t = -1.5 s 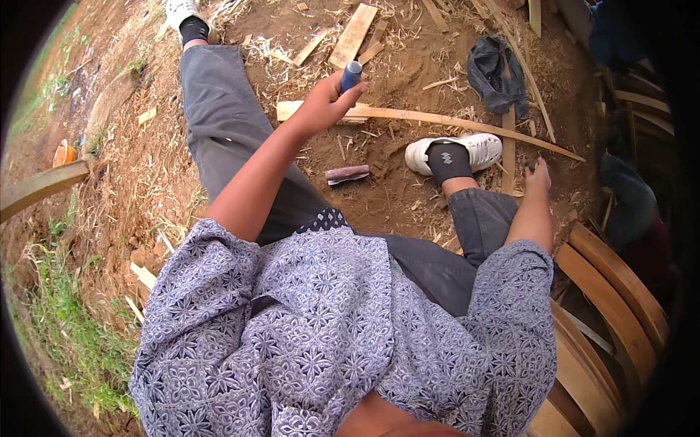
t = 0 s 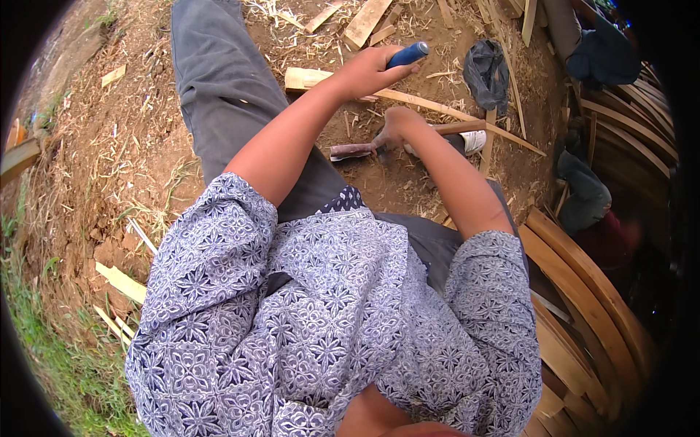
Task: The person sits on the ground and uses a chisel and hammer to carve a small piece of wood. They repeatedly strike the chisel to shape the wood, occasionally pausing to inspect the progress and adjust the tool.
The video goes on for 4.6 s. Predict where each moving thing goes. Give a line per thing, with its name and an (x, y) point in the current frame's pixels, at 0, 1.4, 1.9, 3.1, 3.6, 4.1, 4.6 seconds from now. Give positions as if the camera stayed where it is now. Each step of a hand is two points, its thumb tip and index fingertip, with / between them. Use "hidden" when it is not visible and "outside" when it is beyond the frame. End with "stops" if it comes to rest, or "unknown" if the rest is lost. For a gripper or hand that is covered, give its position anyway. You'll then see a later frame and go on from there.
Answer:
blue-handled chisel: (400, 58) (402, 63) (406, 71) (404, 67) stops
claw hammer with wooden handle: (421, 131) (442, 79) (435, 94) (466, 126) (462, 121) (489, 119) (536, 141)
left hand: (415, 71)/(403, 69) (419, 80)/(401, 79) (418, 87)/(418, 78) (416, 86)/(398, 81) stops
right hand: (380, 148)/(398, 133) (421, 41)/(432, 49) (423, 53)/(425, 52) (476, 115)/(477, 99) (472, 112)/(471, 102) (493, 107)/(484, 99) (541, 121)/(523, 104)

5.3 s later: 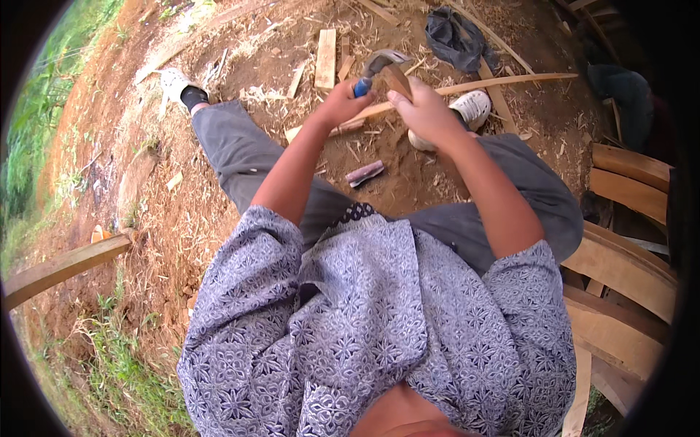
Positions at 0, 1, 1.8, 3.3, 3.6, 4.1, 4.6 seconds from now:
blue-handled chisel: (360, 88) (318, 81) (331, 79) (329, 82) (341, 88) (271, 93) (359, 110)
claw hammer with wooden handle: (405, 93) (365, 128) (366, 129) (446, 28) (360, 94) (434, 110) (436, 114)
long curved wooden strip: (437, 92) (437, 92) (437, 92) (437, 92) (437, 92) (437, 92) (418, 93)
left hand: (378, 94)/(365, 100) (327, 56)/(320, 65) (351, 70)/(345, 85) (347, 75)/(339, 90) (358, 89)/(355, 87) (283, 77)/(286, 87) (360, 120)/(355, 111)
right hand: (391, 85)/(398, 84) (360, 131)/(369, 126) (362, 132)/(370, 129) outside (346, 98)/(354, 94) (417, 94)/(421, 103) (419, 94)/(423, 103)

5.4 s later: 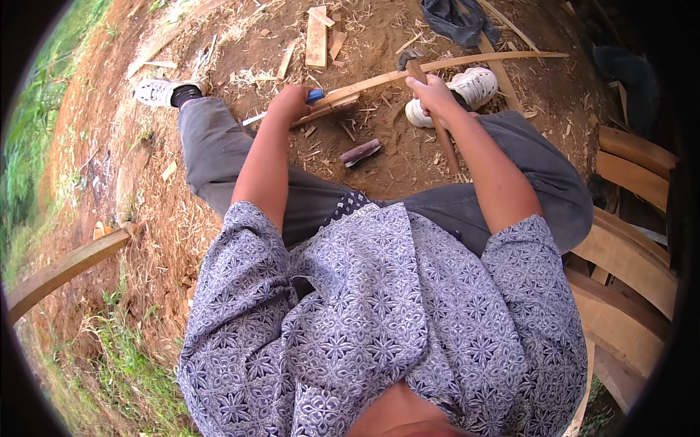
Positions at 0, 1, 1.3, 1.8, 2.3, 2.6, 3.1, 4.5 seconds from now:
blue-handled chisel: (310, 97) (296, 90) (287, 74) (278, 57) (303, 62) (306, 62) (307, 65) (327, 58)
claw hammer with wooden handle: (427, 95) (394, 75) (387, 78) (397, 76) (395, 79) (394, 78) (396, 78) (409, 13)
long curved wooden strip: (402, 73) (406, 73) (414, 73) (419, 73) (424, 74) (424, 73) (425, 73) (405, 71)
left hand: (309, 107)/(310, 98) (305, 99)/(300, 91) (305, 74)/(300, 72) (293, 38)/(297, 42) (324, 49)/(320, 59) (327, 50)/(322, 60) (327, 54)/(325, 65) (347, 54)/(337, 64)
right hand: (407, 79)/(413, 88) (389, 84)/(396, 76) (381, 87)/(390, 78) (389, 87)/(400, 77) (388, 87)/(399, 79) (387, 88)/(398, 79) (388, 88)/(399, 78) outside

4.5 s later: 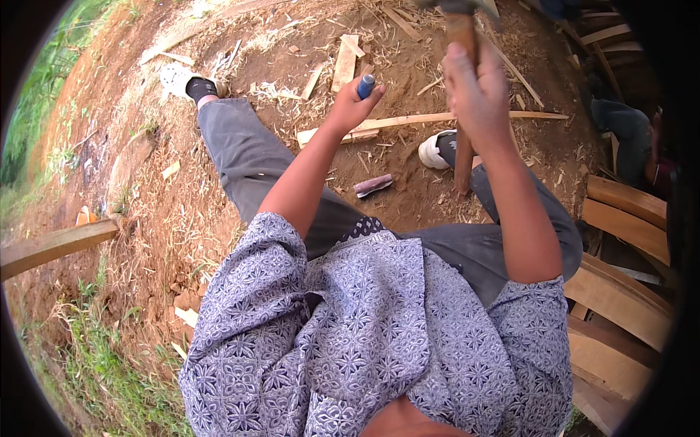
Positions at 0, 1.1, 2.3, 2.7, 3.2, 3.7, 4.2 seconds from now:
blue-handled chisel: (364, 90) (364, 86) (354, 79) (315, 77) (355, 89) stops
claw hammer with wooden handle: (463, 71) (465, 70) (386, 130) (383, 136) stops
left hand: (384, 90)/(372, 97) (386, 87)/(373, 95) (376, 75)/(366, 85) (318, 52)/(318, 61) (378, 84)/(367, 96) stops
right hand: (448, 52)/(445, 40) (442, 45)/(441, 37) (380, 132)/(386, 129) (378, 140)/(387, 134) stops

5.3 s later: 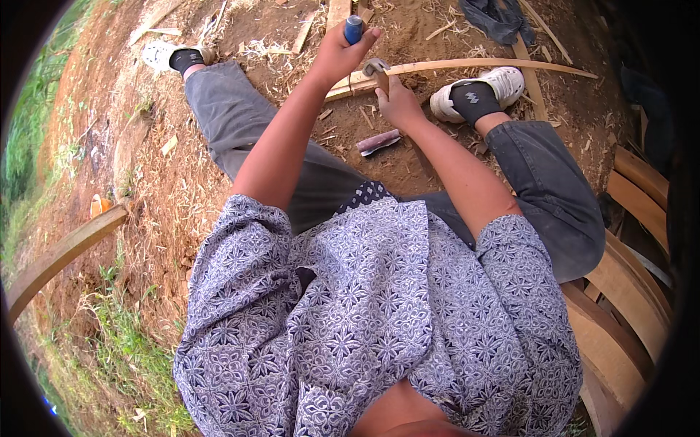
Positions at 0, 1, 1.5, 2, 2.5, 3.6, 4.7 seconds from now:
blue-handled chisel: (352, 37) (358, 36) (360, 36) (361, 36) (363, 36) stops
claw hammer with wooden handle: (384, 84) (384, 85) (384, 85) (384, 84) (384, 84) (546, 33) (514, 21)
left hand: (379, 35)/(368, 43) (384, 36)/(371, 45) (388, 38)/(370, 43) (388, 34)/(373, 47) (389, 39)/(373, 43) (397, 38)/(381, 43) (390, 37)/(374, 42)
right hand: (379, 90)/(390, 84) (379, 90)/(389, 85) (380, 91)/(389, 85) (380, 90)/(389, 83) (379, 90)/(388, 84) outside outside

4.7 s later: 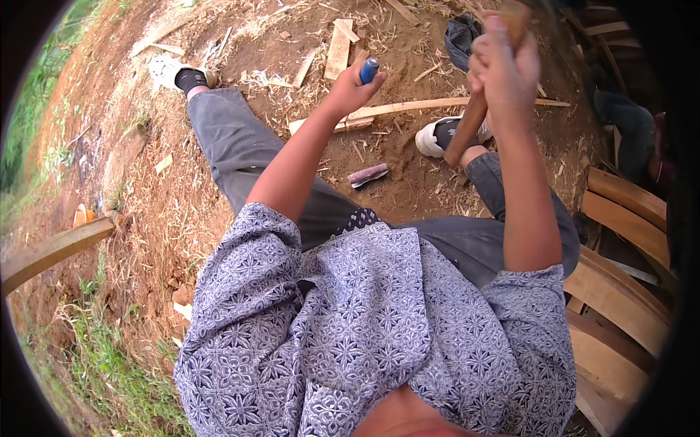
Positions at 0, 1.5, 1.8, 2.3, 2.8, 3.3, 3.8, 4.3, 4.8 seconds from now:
blue-handled chisel: (367, 74) (363, 73) (361, 73) (360, 75) (362, 76) (334, 84) (289, 65) (292, 122) (280, 122)
claw hammer with wooden handle: (494, 66) (466, 62) (457, 60) (440, 59) (441, 61) (388, 103) (379, 109) stops
left hand: (386, 78)/(372, 82) (385, 79)/(371, 81) (385, 76)/(369, 82) (386, 76)/(370, 81) (386, 78)/(372, 81) (357, 68)/(348, 82) (282, 34)/(286, 48) (299, 136)/(296, 125) (299, 137)/(295, 124)
right hand: (475, 25)/(465, 32) (437, 30)/(437, 37) (425, 38)/(429, 44) (420, 42)/(419, 46) (413, 55)/(417, 47) (372, 96)/(381, 102) (364, 113)/(374, 110) stops

